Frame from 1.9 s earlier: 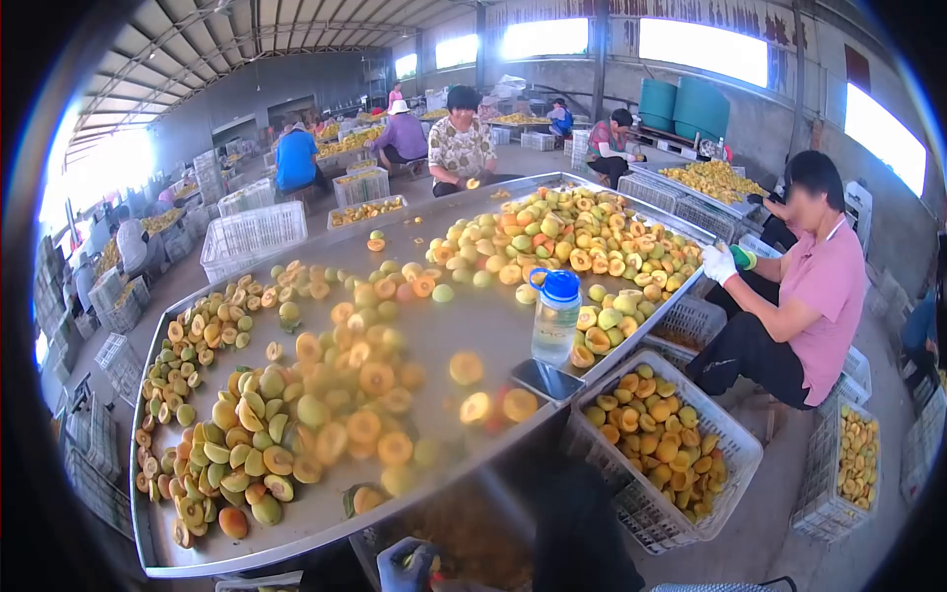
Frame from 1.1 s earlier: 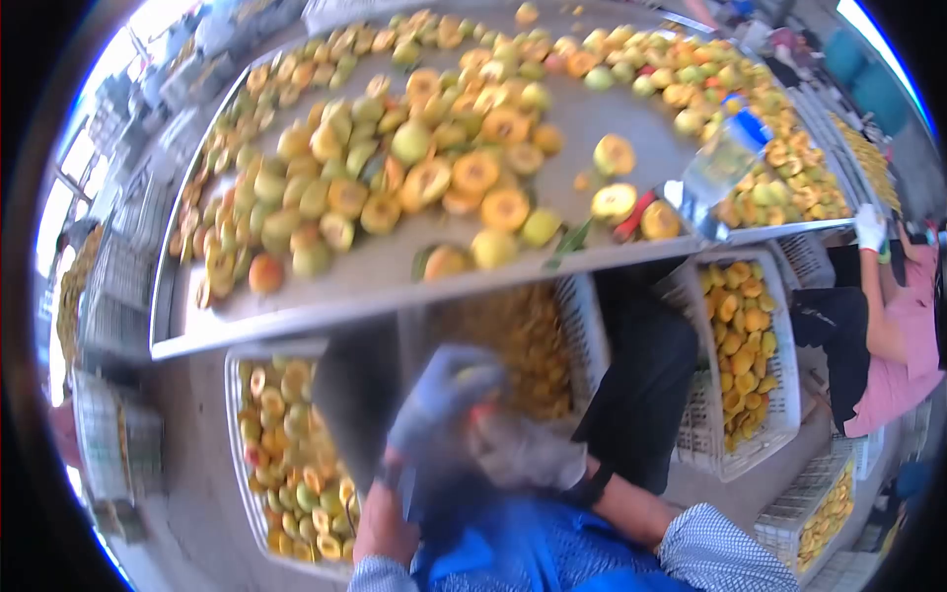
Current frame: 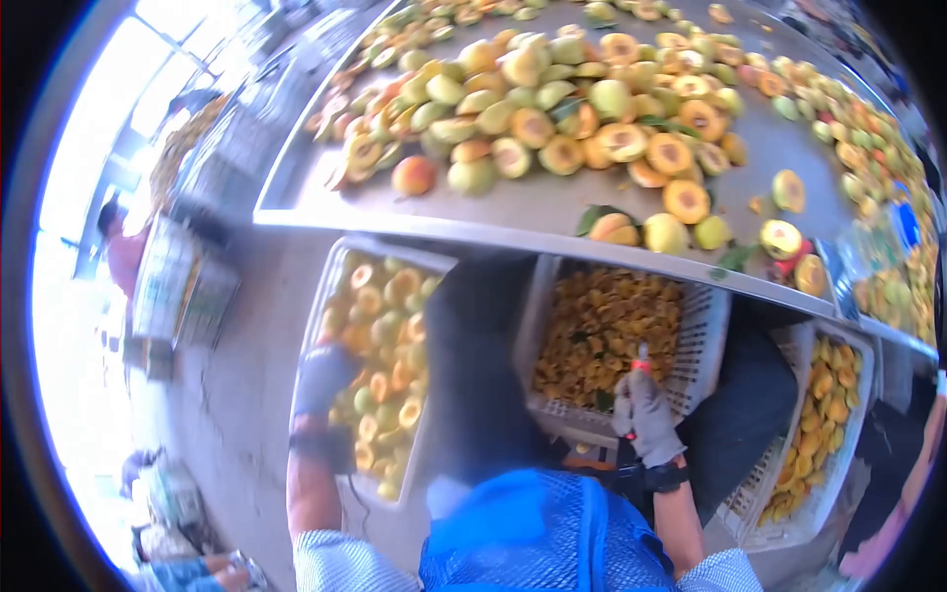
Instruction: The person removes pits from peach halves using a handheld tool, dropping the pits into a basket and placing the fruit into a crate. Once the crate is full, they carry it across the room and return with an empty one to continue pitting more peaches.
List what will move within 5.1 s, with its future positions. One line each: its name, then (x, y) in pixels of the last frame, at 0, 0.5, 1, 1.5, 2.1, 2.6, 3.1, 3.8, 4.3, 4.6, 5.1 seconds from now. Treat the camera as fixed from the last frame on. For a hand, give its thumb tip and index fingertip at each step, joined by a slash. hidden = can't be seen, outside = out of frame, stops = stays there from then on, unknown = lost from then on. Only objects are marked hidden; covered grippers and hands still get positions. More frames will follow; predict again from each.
red-handled pitting tool: (641, 366) (627, 367) (630, 369) (617, 376) (618, 366) (638, 373) (610, 339) (642, 337) (626, 337) (605, 351) (608, 363)
peach half with leaf: (613, 231) (613, 231) (613, 231) (613, 231) (619, 231) (555, 209) (597, 306) (601, 324) (582, 338) (577, 339) (591, 335)
left hand: (363, 364)/(347, 366) (386, 400)/(375, 389) (388, 373)/(371, 353) (382, 368)/(366, 349) (626, 238)/(637, 207) (575, 188)/(583, 166) (582, 281)/(611, 273) (600, 308)/(607, 301) (578, 314)/(602, 313) (576, 305)/(606, 312) (572, 297)/(611, 317)
right hand: (640, 372)/(625, 395) (624, 371)/(617, 395) (622, 376)/(618, 379) (608, 388)/(612, 390) (607, 374)/(604, 392) (627, 377)/(618, 395) (593, 358)/(608, 332) (625, 345)/(617, 354) (610, 342)/(625, 327) (595, 354)/(607, 344) (593, 371)/(603, 361)

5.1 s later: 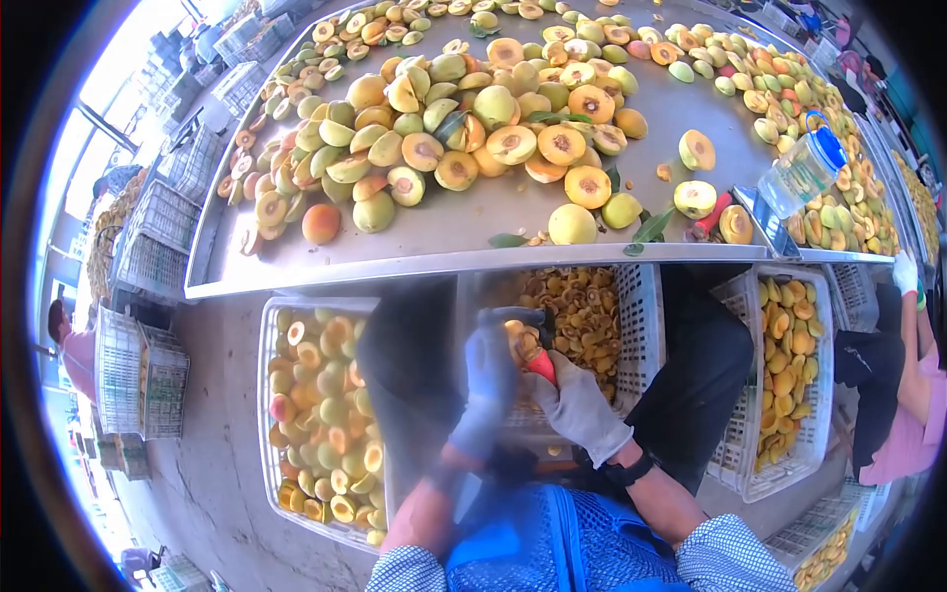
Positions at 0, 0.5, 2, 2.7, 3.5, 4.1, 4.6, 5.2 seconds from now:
red-handled pitting tool: (540, 364) (540, 378) (579, 369) (599, 322) (647, 229) (653, 236) stops
peach half with leaf: (519, 340) (538, 356) hidden hidden hidden hidden hidden hidden
yellow-green peach half: (620, 210) (620, 210) (620, 210) (620, 210) (620, 210) (620, 210) (627, 188) (635, 161)
left hand: (484, 309)/(532, 318) (536, 323)/(548, 342) (277, 453)/(277, 447) (333, 308)/(333, 290) (452, 209)/(436, 215) (457, 212)/(435, 223) (448, 236)/(445, 231) (460, 233)/(448, 239)
right hand: (526, 376)/(537, 363) (526, 388)/(526, 410) (576, 384)/(582, 396) (596, 340)/(607, 324) (670, 252)/(676, 244) (633, 208)/(636, 181) (630, 207)/(641, 180) (650, 159)/(657, 153)

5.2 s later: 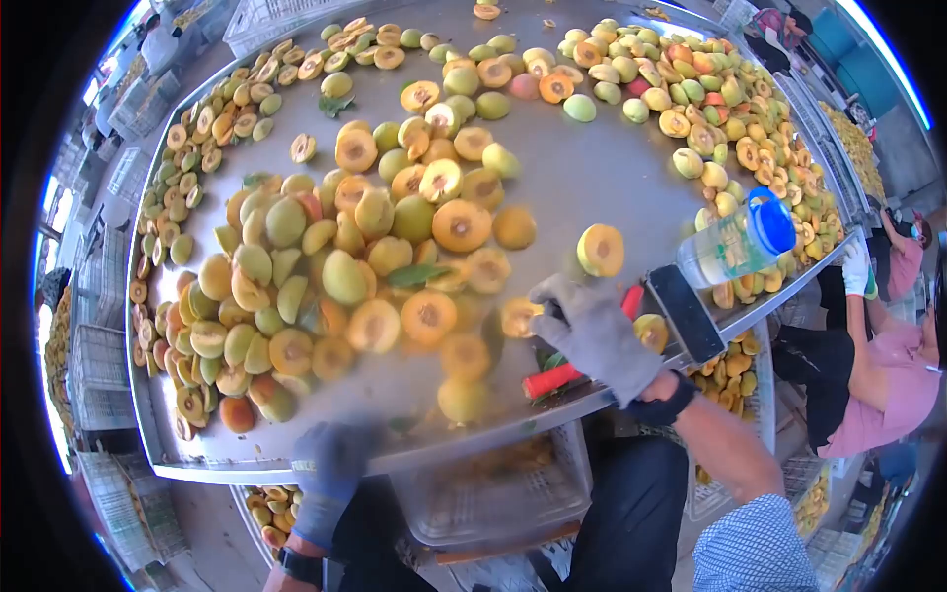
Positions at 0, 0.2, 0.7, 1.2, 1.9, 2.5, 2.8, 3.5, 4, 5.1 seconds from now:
red-handled pitting tool: (553, 380) (553, 380) (553, 380) (566, 371) (529, 520) (516, 568) outside (503, 544) (524, 495) (549, 356)
yellow-green peach half: (519, 317) (502, 327) (512, 418) (528, 575) (438, 530) (477, 555) (486, 570) (428, 555) hidden hidden
left hand: (358, 433)/(350, 441) (357, 437)/(350, 442) (473, 441)/(500, 427) (473, 562)/(523, 530) (449, 526)/(418, 489) (422, 524)/(457, 517) (432, 527)/(487, 539) (423, 543)/(425, 531) (373, 547)/(377, 539) outside
right hand: (536, 322)/(545, 303) (528, 340)/(529, 310) (612, 515)/(601, 465) (594, 400)/(602, 394) (530, 584)/(537, 542) outside/(507, 589) outside (476, 574)/(487, 558) (491, 526)/(510, 520) (629, 496)/(631, 496)

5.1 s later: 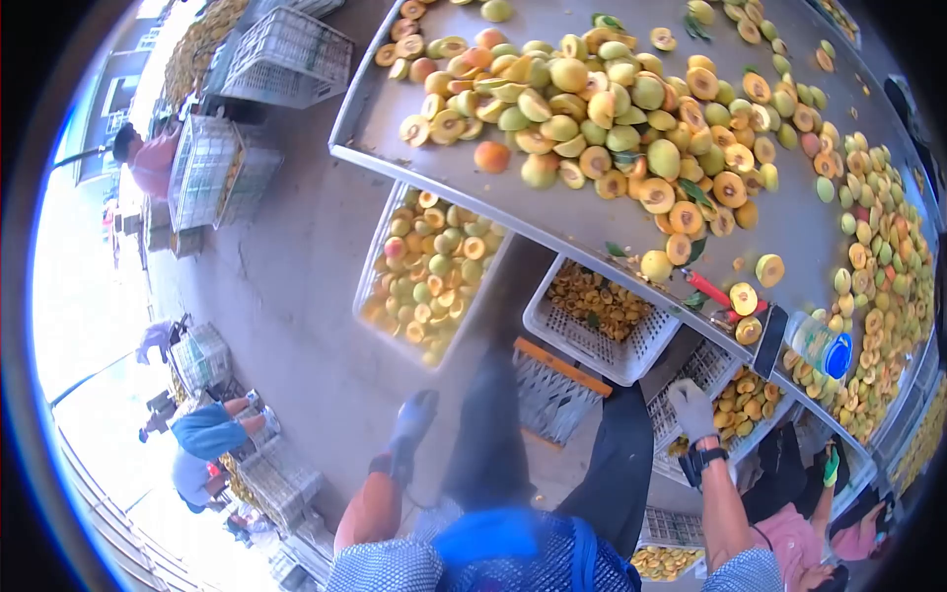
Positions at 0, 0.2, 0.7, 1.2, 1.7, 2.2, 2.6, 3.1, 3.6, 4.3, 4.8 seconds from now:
white crate of pitted peach halves: (431, 271) (431, 271) (431, 271) (431, 271) (431, 271) (431, 271) (431, 271) (431, 271) (431, 271) (410, 289) (423, 278)
yellow peach half: hidden hidden hidden hidden (496, 360) (496, 360) (480, 365) (460, 371) (399, 334) hidden hidden
left hand: (431, 392)/(431, 391) (429, 370)/(432, 369) (375, 419)/(382, 419) (381, 492)/(386, 491) (343, 429)/(354, 428) (344, 425)/(355, 424) (377, 422)/(382, 418) (385, 425)/(389, 420) (388, 430)/(395, 428) (390, 436)/(397, 434) (392, 421)/(397, 419)
right hand: (677, 392)/(676, 395) (681, 455)/(676, 462) (600, 476)/(605, 475) (593, 511)/(604, 507) (423, 475)/(435, 473) (447, 392)/(456, 392) (511, 354)/(521, 348) (461, 369)/(474, 367) (396, 347)/(406, 341) (386, 355)/(385, 350) (396, 345)/(398, 343)

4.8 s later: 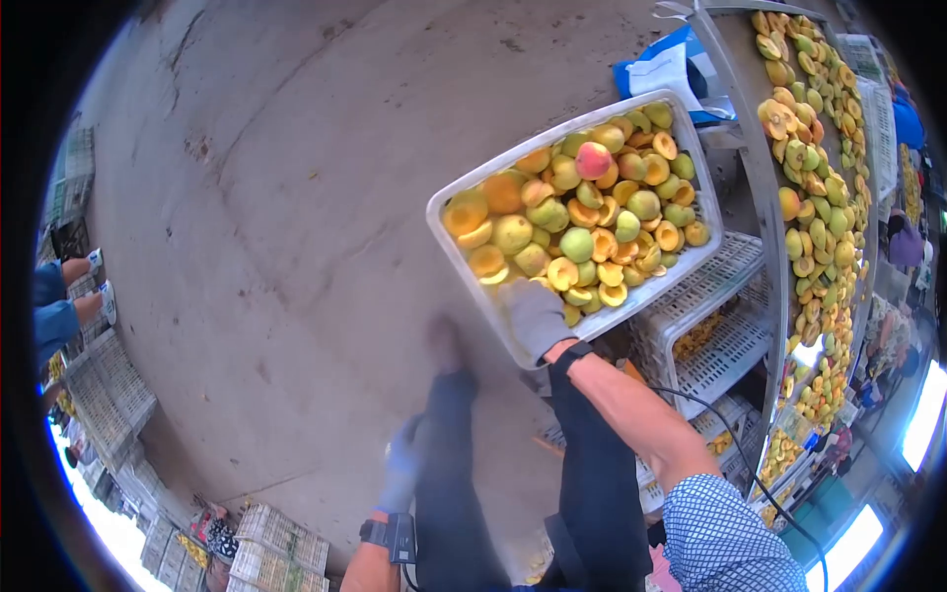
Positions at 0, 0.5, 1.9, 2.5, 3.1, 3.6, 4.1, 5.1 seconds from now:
white crate of pitted peach halves: (577, 222) (574, 228) (585, 251) (413, 448) (391, 494) (378, 491) stops
left hand: (425, 426)/(425, 419) (493, 299)/(487, 299) (506, 342)/(482, 337) (457, 494)/(452, 501) (442, 506)/(445, 508) (648, 415)/(645, 412) (686, 437)/(675, 430) (639, 414)/(623, 411)
right hand: (511, 305)/(511, 300) (694, 183)/(699, 183) (695, 174)/(689, 174) (375, 361)/(367, 348) (320, 409)/(312, 393) (525, 276)/(510, 296) (680, 301)/(674, 287) (815, 230)/(806, 231)

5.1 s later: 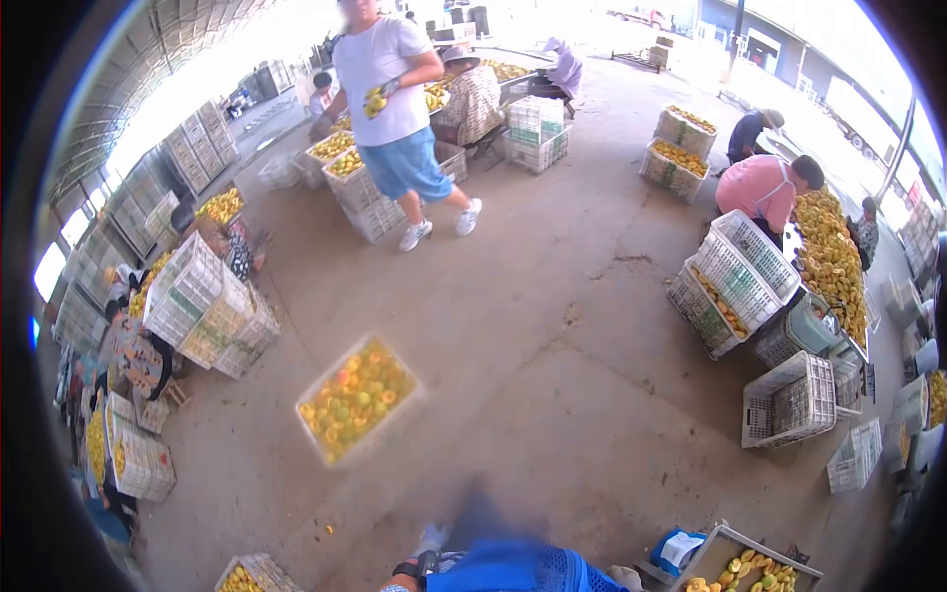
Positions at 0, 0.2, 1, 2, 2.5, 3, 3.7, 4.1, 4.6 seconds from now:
empty white crate: (789, 400) (789, 400) (789, 400) (789, 400) hidden hidden (614, 401) (586, 439) (578, 505)
left hand: (451, 524)/(443, 524) (457, 512)/(454, 513) (474, 420)/(471, 425) (563, 388)/(557, 396) unknown
right hand: (612, 568)/(610, 573) (600, 576)/(605, 573) (565, 568)/(556, 571) (746, 441)/(744, 445) unknown

